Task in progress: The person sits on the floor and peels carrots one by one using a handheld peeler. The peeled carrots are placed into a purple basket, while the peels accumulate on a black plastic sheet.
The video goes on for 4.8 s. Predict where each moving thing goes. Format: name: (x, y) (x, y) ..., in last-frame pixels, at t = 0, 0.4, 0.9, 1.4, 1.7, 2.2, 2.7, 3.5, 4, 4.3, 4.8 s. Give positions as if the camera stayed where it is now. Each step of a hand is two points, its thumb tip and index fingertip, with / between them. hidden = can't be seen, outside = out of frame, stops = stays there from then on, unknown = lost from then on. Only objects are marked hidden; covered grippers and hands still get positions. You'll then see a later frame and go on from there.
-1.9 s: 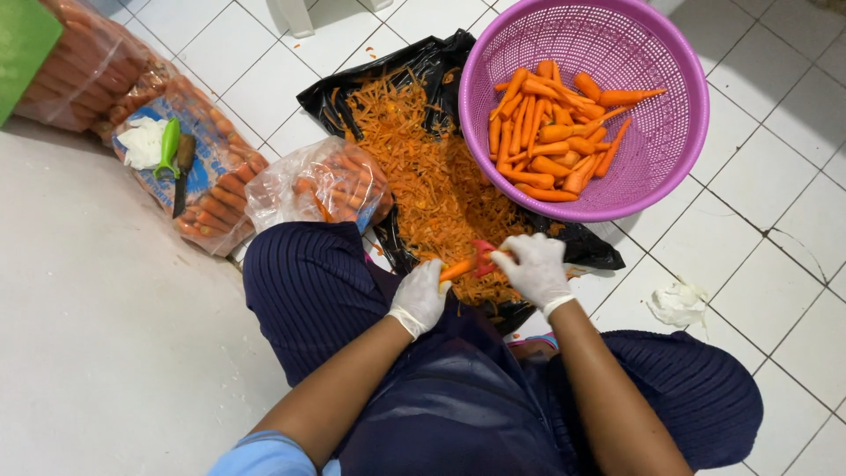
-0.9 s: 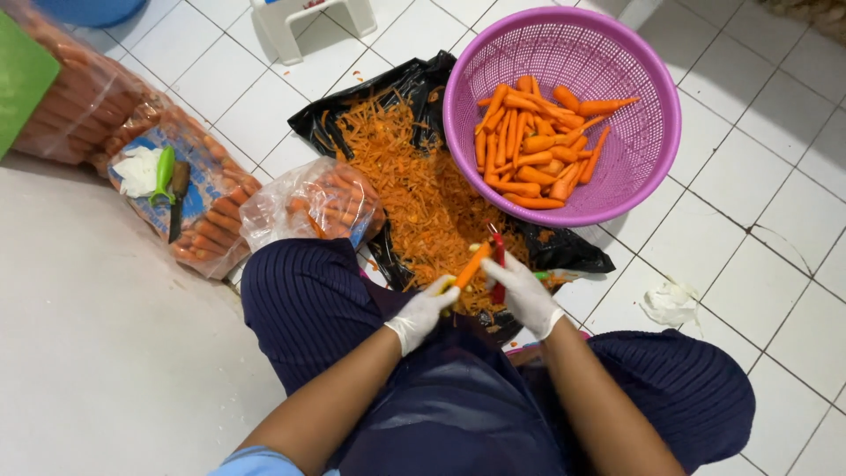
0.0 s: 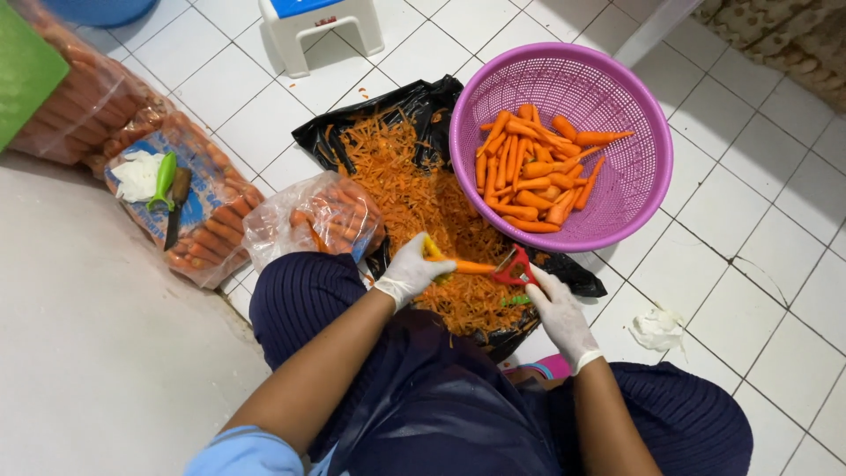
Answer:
orange carrot: (465, 266) (471, 288) stops
red handheld peeler: (517, 271) (507, 282) (535, 286) (517, 283) (509, 288) (536, 287) (536, 289) (527, 285) (534, 290) (506, 286) (541, 290)
left hand: (460, 265)/(438, 258) (466, 299)/(467, 291) (459, 306)/(462, 289) (455, 299)/(457, 285) (459, 294)/(459, 285) (454, 293)/(454, 282) (450, 298)/(455, 282) (454, 299)/(450, 286) (449, 300)/(447, 284) (460, 296)/(455, 286) (458, 297)/(454, 288)
right hand: (529, 286)/(525, 264) (514, 288)/(519, 281) (541, 288)/(552, 287) (524, 284)/(535, 280) (517, 289)/(526, 285) (544, 290)/(553, 288) (543, 290)/(552, 289) (532, 287)/(539, 286) (540, 290)/(552, 289) (512, 288)/(520, 287) (545, 290)/(554, 295)

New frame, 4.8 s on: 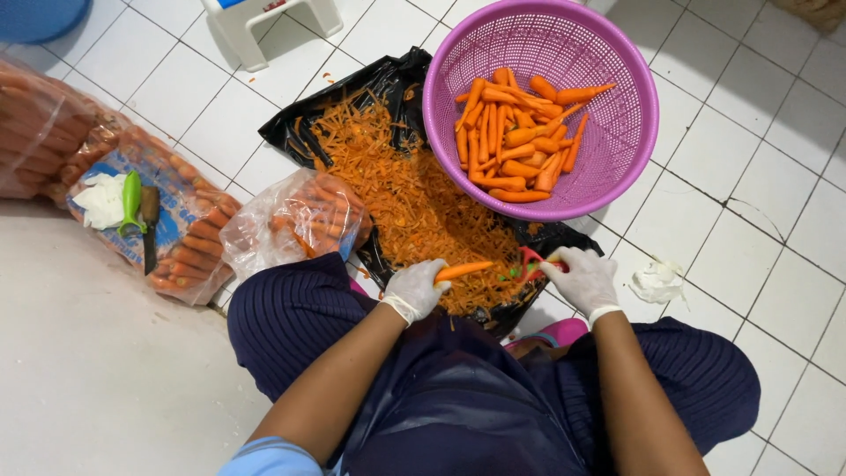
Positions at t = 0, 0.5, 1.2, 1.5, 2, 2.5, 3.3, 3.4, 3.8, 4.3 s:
orange carrot: (461, 270) (460, 274) (462, 264) (459, 246) (457, 246) (460, 267) (465, 272) (462, 268) (429, 239) (448, 258)
red handheld peeler: (534, 264) (500, 273) (510, 262) (529, 258) (512, 247) (513, 261) (510, 267) (523, 273) (501, 251) (494, 262)
left hand: (451, 283)/(446, 274) (454, 286)/(448, 275) (446, 278)/(440, 264) (450, 263)/(451, 253) (449, 256)/(454, 257) (458, 274)/(459, 279) (467, 278)/(460, 280) (464, 275)/(456, 275) (434, 241)/(434, 235) (451, 253)/(440, 244)
right hand: (538, 264)/(548, 267) (505, 270)/(515, 270) (513, 262)/(525, 265) (538, 260)/(541, 269) (524, 250)/(519, 265) (513, 260)/(532, 265) (512, 259)/(521, 279) (527, 268)/(537, 285) (502, 253)/(513, 265) (477, 272)/(484, 283)

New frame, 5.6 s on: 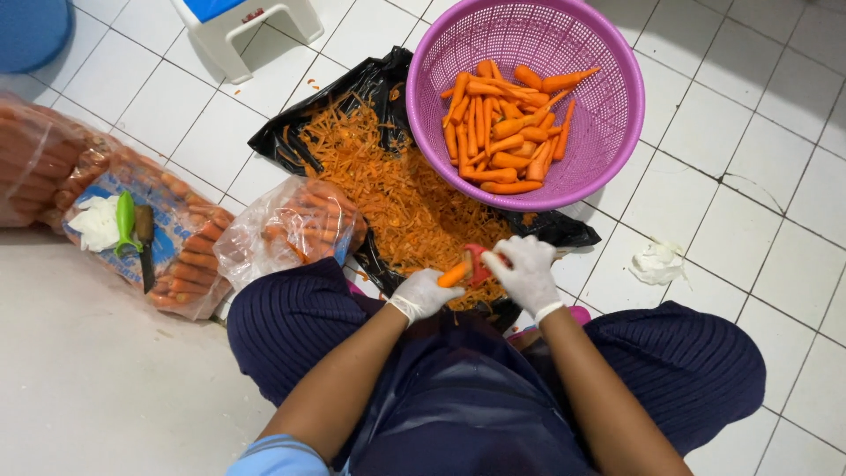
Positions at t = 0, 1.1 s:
red handheld peeler: (481, 263) (499, 251)
left hand: (469, 292)/(450, 297) (456, 277)/(455, 273)
right hand: (482, 255)/(499, 262) (503, 241)/(520, 252)

